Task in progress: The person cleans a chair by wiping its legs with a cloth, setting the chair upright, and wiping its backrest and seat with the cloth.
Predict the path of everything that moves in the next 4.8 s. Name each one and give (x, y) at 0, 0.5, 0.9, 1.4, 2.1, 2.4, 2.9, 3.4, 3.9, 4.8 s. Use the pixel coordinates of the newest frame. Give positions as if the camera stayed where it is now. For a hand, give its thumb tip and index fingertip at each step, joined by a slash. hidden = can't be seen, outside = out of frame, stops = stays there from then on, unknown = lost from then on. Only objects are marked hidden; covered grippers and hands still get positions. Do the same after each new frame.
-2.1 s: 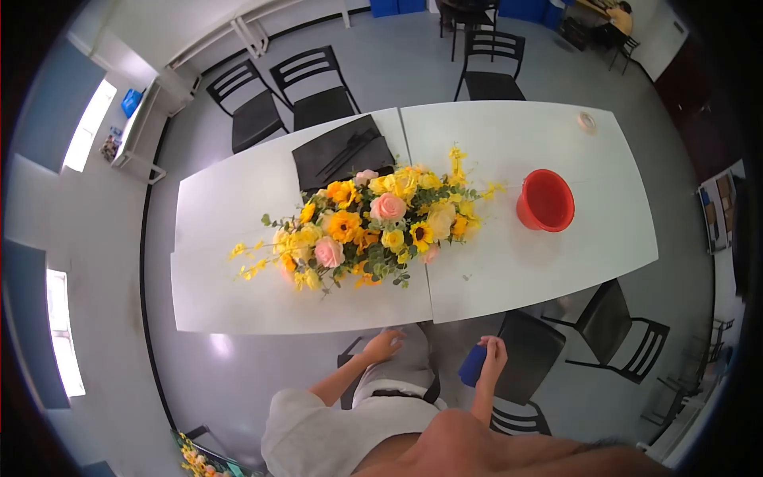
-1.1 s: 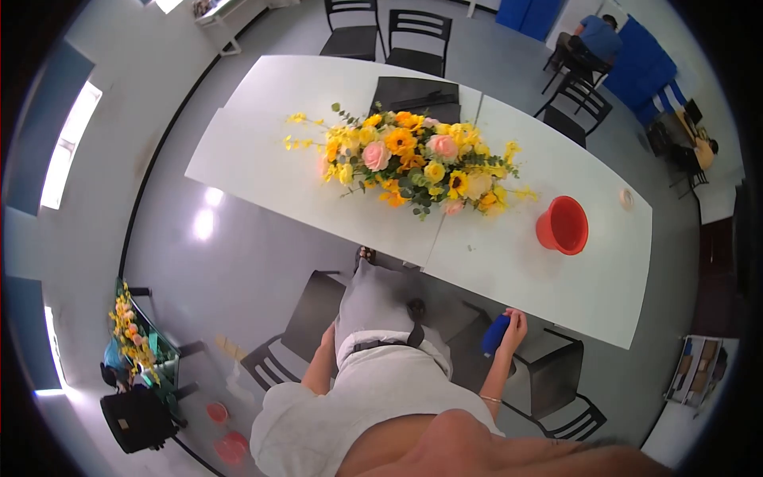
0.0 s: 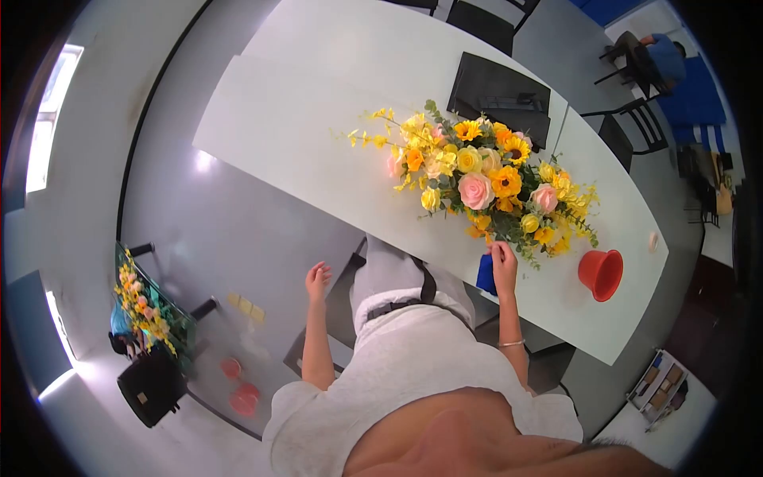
blue cleaning cloth: (486, 273) (466, 280) (458, 275) (386, 259) (356, 284) (300, 299) (338, 320) (346, 315) stops
left hand: (322, 268)/(324, 262) (330, 279)/(333, 272) (315, 233)/(322, 230) (250, 200)/(256, 204) (222, 237)/(239, 254) (206, 217)/(215, 228) (248, 211)/(255, 214) (268, 217)/(268, 206) (263, 237)/(265, 237) (243, 288)/(246, 276)
right hand: (495, 245)/(490, 248) (467, 246)/(461, 247) (447, 235)/(443, 239) (371, 206)/(361, 210) (365, 267)/(360, 263) (306, 307)/(304, 301) (301, 321)/(308, 325) (248, 291)/(248, 293) (256, 313)/(256, 308) (227, 298)/(229, 290)

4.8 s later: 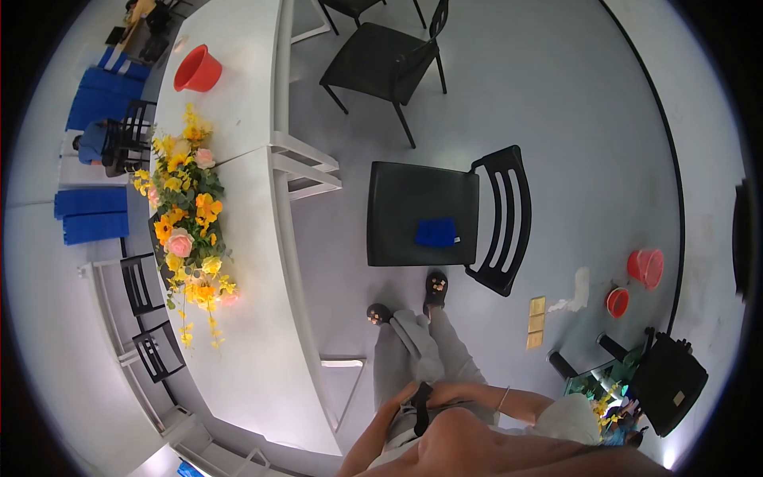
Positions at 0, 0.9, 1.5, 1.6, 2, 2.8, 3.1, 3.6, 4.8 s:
blue cleaning cloth: (436, 233) (436, 233) (429, 237) (427, 238) (424, 241) (374, 227) (372, 252) (369, 226) (395, 237)
left hand: (426, 383)/(421, 379) (401, 396)/(400, 395) (407, 315)/(408, 313) (403, 308)/(403, 306) (383, 287)/(384, 282) (373, 271)/(365, 261) (374, 270)/(365, 259) (373, 271)/(365, 259) (363, 270)/(363, 260)
right hand: (424, 408)/(423, 404) (413, 252)/(417, 236) (415, 245)/(416, 230) (412, 247)/(412, 233) (411, 252)/(411, 242) (366, 243)/(363, 235) (366, 263)/(363, 256) (363, 245)/(361, 238) (388, 255)/(383, 240)

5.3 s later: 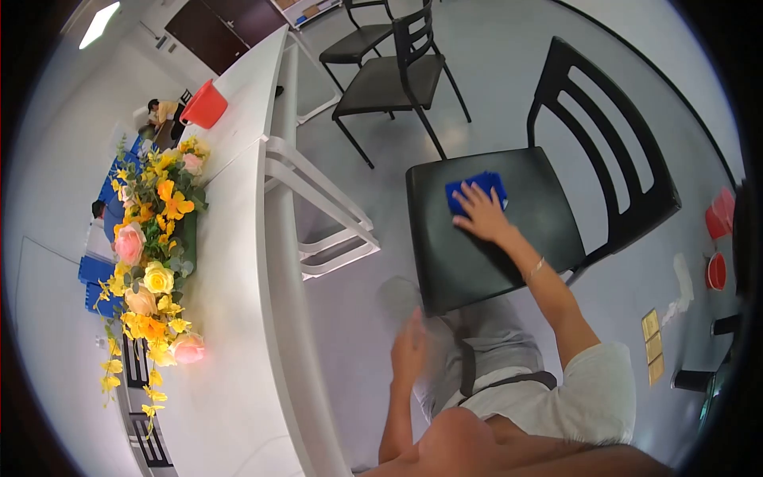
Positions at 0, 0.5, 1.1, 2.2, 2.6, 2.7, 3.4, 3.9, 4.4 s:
blue cleaning cloth: (476, 194) (548, 252) (534, 250) (487, 266) (521, 183) (512, 169) (513, 166) (441, 223) (496, 185)
left hand: (426, 329)/(419, 308) (474, 300)/(477, 274) (433, 323)/(457, 300) (427, 339)/(438, 321) (426, 340)/(435, 322) (425, 339)/(434, 322) (425, 341)/(434, 324) (430, 342)/(439, 325) (421, 339)/(428, 321)
right hand: (456, 223)/(458, 194) (528, 272)/(529, 250) (513, 272)/(511, 251) (482, 292)/(469, 272) (503, 198)/(502, 177) (488, 180)/(491, 160) (497, 182)/(495, 166) (432, 251)/(426, 226) (482, 202)/(482, 181)

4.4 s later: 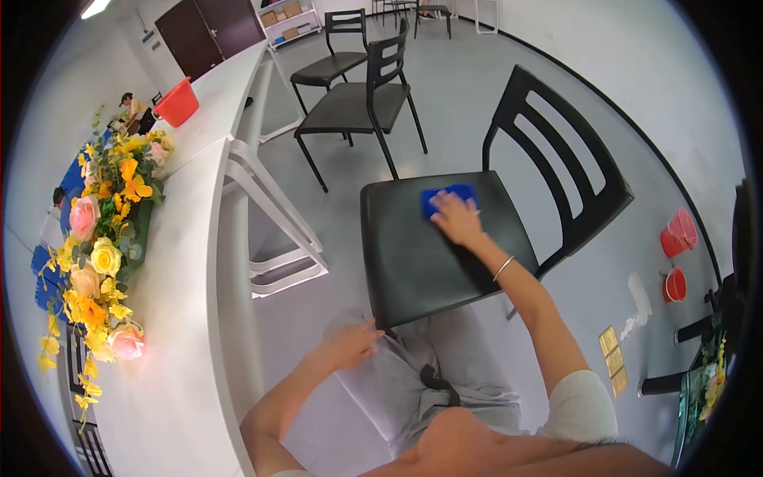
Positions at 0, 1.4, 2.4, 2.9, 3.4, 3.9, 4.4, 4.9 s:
blue cleaning cloth: (449, 203) (486, 183) (487, 184) (507, 219) (511, 229) (502, 258) (383, 293) (495, 274)
right hand: (435, 219)/(436, 199) (469, 193)/(470, 177) (470, 193)/(470, 178) (492, 226)/(497, 210) (499, 236)/(504, 219) (492, 272)/(489, 252) (380, 322)/(367, 304) (489, 295)/(481, 276)

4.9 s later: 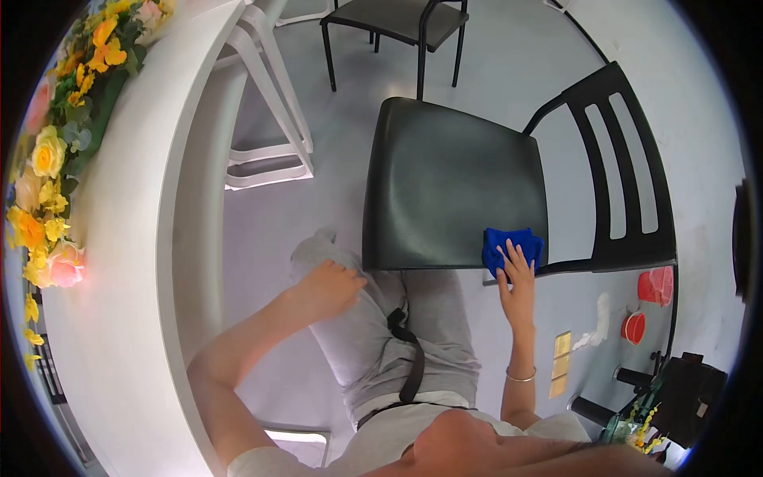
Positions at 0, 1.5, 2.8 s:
blue cleaning cloth: (511, 252) (460, 238) (417, 150)
right hand: (496, 271)/(496, 248) (447, 261)/(444, 233) (406, 169)/(402, 143)

